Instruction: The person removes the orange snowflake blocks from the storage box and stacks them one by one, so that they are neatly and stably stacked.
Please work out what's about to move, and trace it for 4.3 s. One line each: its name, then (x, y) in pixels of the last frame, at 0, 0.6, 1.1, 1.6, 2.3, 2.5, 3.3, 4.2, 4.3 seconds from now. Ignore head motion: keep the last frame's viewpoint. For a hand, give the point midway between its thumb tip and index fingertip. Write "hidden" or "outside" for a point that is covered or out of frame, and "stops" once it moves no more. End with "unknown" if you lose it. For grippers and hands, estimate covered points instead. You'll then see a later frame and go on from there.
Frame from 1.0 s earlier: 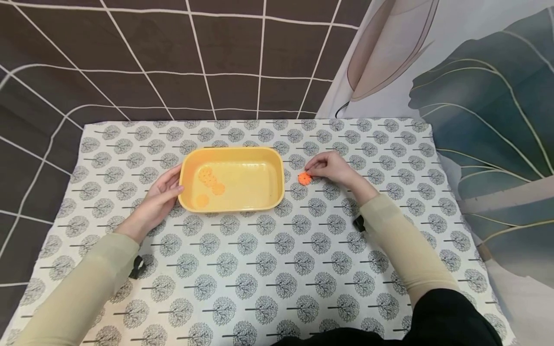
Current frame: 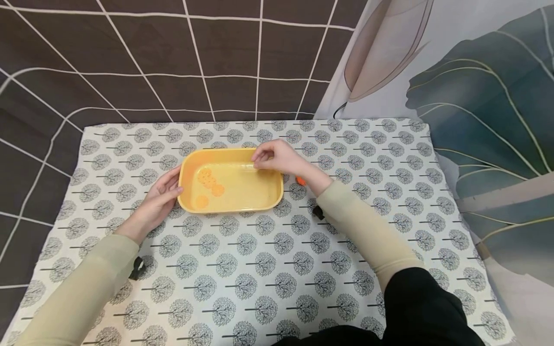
orange snowflake block: (217, 190) (217, 190) (217, 190) (217, 190) (218, 190) (219, 189) (222, 182) (267, 161) (275, 160)
right hand: (256, 164) (228, 176) (220, 184) (218, 190) (219, 191) (219, 191) (224, 178) (272, 156) (281, 156)

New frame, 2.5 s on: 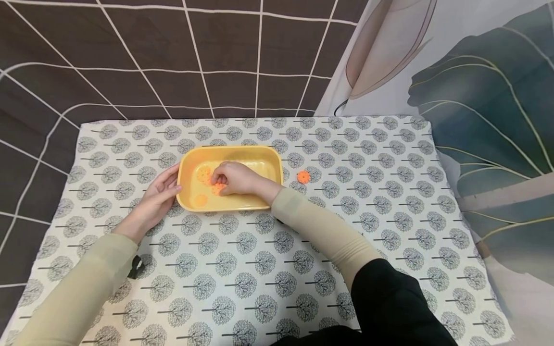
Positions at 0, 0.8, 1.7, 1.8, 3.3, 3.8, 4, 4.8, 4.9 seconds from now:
orange snowflake block: (218, 187) (221, 180) (267, 159) (275, 158) (303, 176) stops
right hand: (218, 190) (223, 176) (272, 154) (281, 154) (312, 171) (311, 173) (311, 173) (308, 165) (304, 162)

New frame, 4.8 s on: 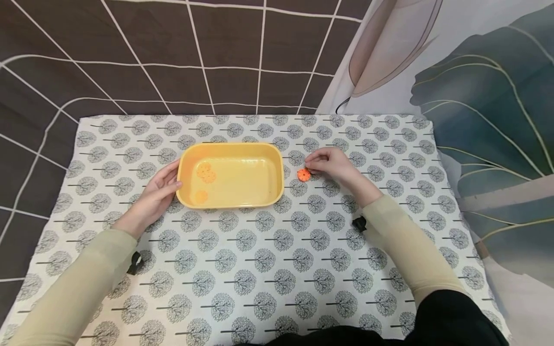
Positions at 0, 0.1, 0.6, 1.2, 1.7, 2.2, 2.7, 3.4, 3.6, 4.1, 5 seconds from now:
orange snowflake block: (201, 196) (201, 196) (201, 196) (201, 196) (201, 196) (201, 196) (201, 196) (201, 195) (202, 195) (203, 195) (219, 182)
right hand: (309, 163) (305, 160) (272, 151) (238, 164) (212, 178) (201, 188) (201, 195) (202, 195) (202, 196) (203, 197) (222, 178)

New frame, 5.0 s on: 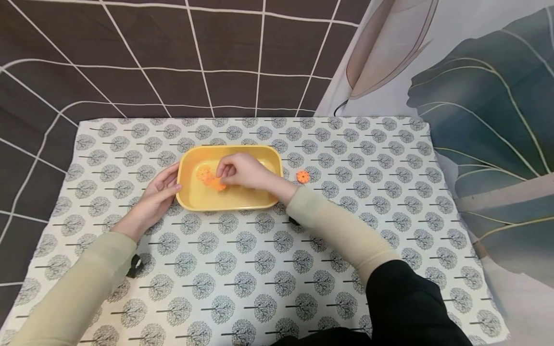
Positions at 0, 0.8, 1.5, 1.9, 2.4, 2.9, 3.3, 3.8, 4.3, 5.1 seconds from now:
orange snowflake block: (219, 184) (265, 165) (295, 166) (303, 172) stops
right hand: (221, 180) (271, 160) (302, 162) (311, 167) (311, 171) (310, 172) (310, 173) (306, 164) (280, 159) (235, 162)

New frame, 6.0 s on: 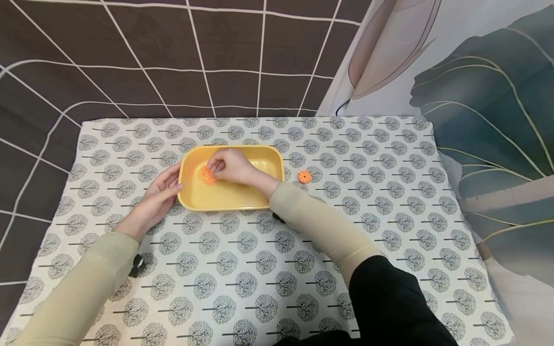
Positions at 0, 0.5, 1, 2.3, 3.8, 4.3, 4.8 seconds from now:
orange snowflake block: (204, 175) (206, 175) (206, 176) (212, 184) (261, 166) (288, 167) (304, 172)
right hand: (211, 172) (205, 176) (206, 177) (212, 185) (266, 160) (294, 162) (310, 167)

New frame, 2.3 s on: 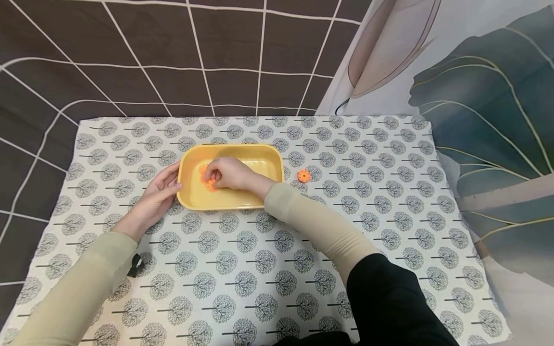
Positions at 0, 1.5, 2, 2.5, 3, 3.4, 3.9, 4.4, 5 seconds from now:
orange snowflake block: (211, 184) (261, 166) (288, 167) (303, 171) (305, 174) stops
right hand: (211, 184) (265, 159) (294, 162) (310, 166) (311, 170) (311, 171) (310, 172) (310, 172) (308, 165)

